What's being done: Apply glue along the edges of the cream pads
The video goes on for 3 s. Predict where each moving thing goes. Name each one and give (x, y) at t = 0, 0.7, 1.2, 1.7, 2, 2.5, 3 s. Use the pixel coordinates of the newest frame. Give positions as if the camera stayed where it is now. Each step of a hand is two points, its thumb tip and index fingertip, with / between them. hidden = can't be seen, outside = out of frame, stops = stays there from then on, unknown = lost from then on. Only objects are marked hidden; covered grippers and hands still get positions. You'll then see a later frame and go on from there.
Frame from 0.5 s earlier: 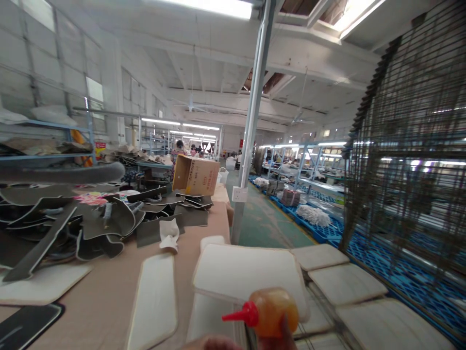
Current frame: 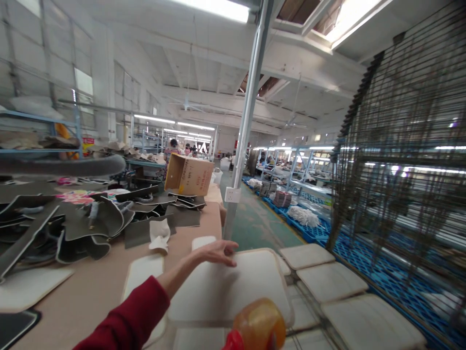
glue bottle with red nozzle: hidden (323, 288) (309, 291) (315, 305) (318, 312) (322, 323) (323, 329)
cream rounded rectangular pad: (229, 290) (190, 317) (180, 322) (183, 321) (183, 320) (183, 318) (182, 311)
left hand: (236, 268)/(238, 254) (203, 281)/(213, 281) (196, 281)/(207, 283) (198, 281)/(210, 282) (198, 278)/(210, 280) (197, 277)/(210, 279) (194, 274)/(208, 275)

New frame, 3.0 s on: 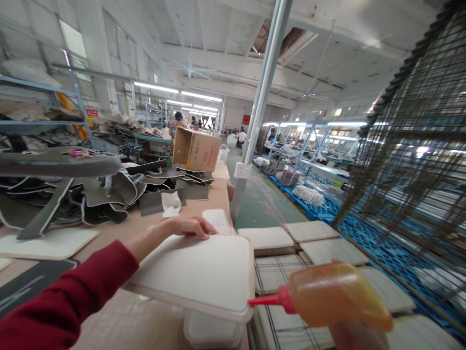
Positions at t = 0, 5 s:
cream rounded rectangular pad: (198, 272) (212, 281)
left hand: (208, 242)/(220, 243) (220, 239)/(221, 236)

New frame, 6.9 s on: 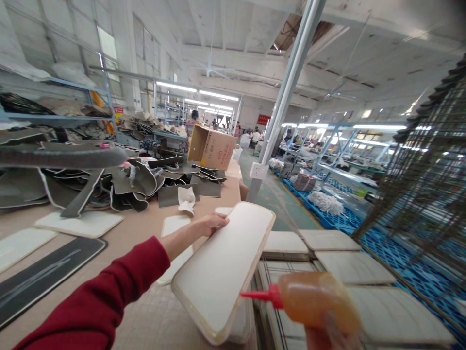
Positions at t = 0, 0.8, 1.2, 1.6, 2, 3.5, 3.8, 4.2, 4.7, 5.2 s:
glue bottle with red nozzle: hidden (309, 302) (312, 305) (317, 308) (320, 287) (409, 303) (373, 295) (355, 261) (335, 250) (326, 243)
cream rounded rectangular pad: (226, 263) (227, 264) (226, 260) (225, 257) (224, 266) (268, 263) (261, 254) (262, 252) (256, 250) (253, 251)
left hand: (234, 223)/(233, 221) (233, 227)/(232, 222) (230, 223)/(230, 220) (229, 220)/(229, 218) (235, 222)/(233, 219) (268, 237)/(276, 226) (262, 230)/(270, 220) (261, 230)/(272, 222) (258, 228)/(271, 219) (258, 230)/(268, 221)

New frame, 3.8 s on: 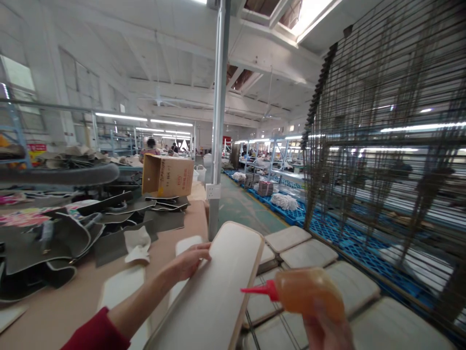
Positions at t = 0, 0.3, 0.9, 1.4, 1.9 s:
glue bottle with red nozzle: (306, 293) (289, 263) (274, 259) (266, 255) (266, 263)
cream rounded rectangular pad: (213, 292) (213, 290) (208, 290) (205, 292) (200, 297)
left hand: (210, 262)/(221, 247) (210, 263)/(223, 248) (207, 261)/(222, 245) (207, 264)/(220, 247) (202, 267)/(218, 250)
right hand: (312, 290)/(315, 287) (295, 264)/(303, 258) (275, 264)/(287, 258) (266, 260)/(279, 254) (264, 271)/(281, 263)

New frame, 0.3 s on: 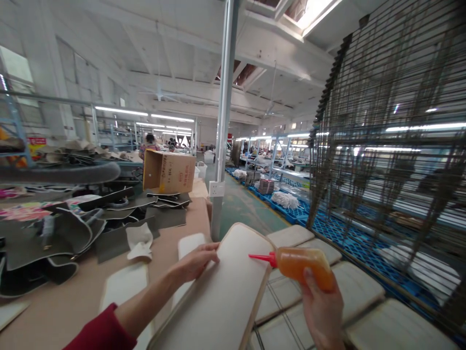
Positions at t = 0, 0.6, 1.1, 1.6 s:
glue bottle with red nozzle: (302, 266) (286, 261) (277, 257) (277, 266)
cream rounded rectangular pad: (222, 292) (216, 292) (214, 294) (208, 299)
left hand: (218, 264)/(230, 248) (215, 261)/(230, 245) (215, 265)/(227, 247) (209, 268)/(226, 250)
right hand: (309, 267)/(316, 260) (288, 267)/(300, 260) (278, 263)/(291, 257) (277, 274)/(293, 265)

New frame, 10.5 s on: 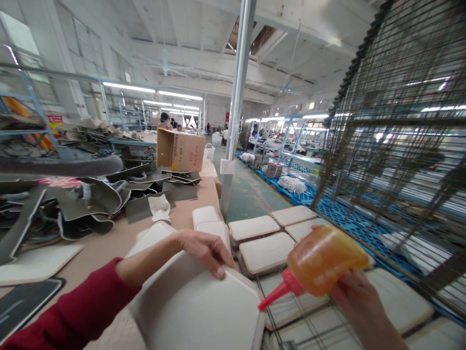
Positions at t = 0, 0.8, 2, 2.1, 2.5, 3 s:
glue bottle with red nozzle: (323, 261) (323, 252) (320, 265) (320, 266) (317, 270) (322, 282)
cream rounded rectangular pad: (198, 306) (191, 296) (181, 308) (181, 309) (180, 313) (181, 314)
left hand: (223, 282)/(240, 285) (218, 266)/(230, 269) (209, 264)/(220, 270) (209, 264)/(221, 269) (208, 267)/(221, 269) (210, 264)/(223, 268)

